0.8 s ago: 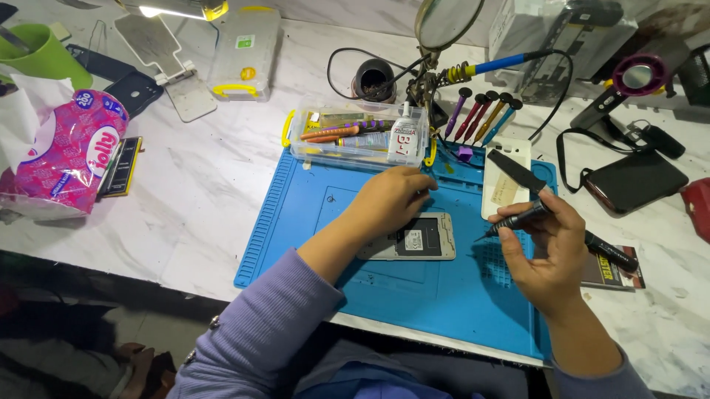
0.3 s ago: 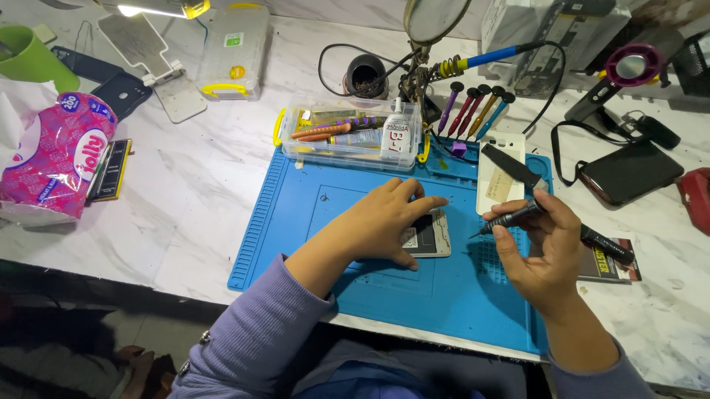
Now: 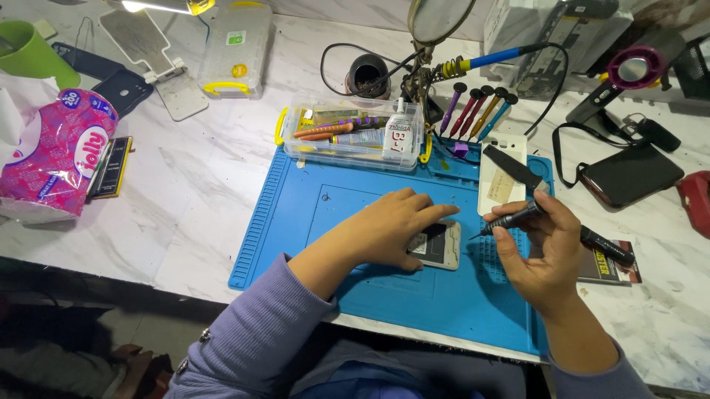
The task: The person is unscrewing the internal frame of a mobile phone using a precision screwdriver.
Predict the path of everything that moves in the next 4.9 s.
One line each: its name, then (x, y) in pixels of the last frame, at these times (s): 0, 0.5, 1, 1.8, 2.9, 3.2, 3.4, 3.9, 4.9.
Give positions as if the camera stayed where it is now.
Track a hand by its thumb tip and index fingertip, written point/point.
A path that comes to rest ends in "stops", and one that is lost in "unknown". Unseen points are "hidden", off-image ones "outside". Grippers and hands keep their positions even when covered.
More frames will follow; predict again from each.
opened silver mobile phone: (415, 242) (434, 258) (429, 258) (424, 261) stops
black precision screwdriver: (510, 219) (508, 218) (463, 234) (426, 217) (435, 213) (431, 220) (429, 224) (423, 229) (408, 230)
left hand: (417, 267)/(457, 210) (426, 258)/(450, 214) (397, 222)/(398, 219) (404, 232)/(400, 220) (391, 217)/(394, 220) (390, 219)/(389, 216) (392, 224)/(389, 219) stops
right hand: (498, 232)/(535, 197) (493, 233)/(528, 198) (456, 248)/(483, 208) (422, 234)/(438, 187) (432, 232)/(447, 194) (423, 234)/(446, 197) (422, 237)/(445, 201) (415, 240)/(436, 208) (408, 239)/(411, 206)

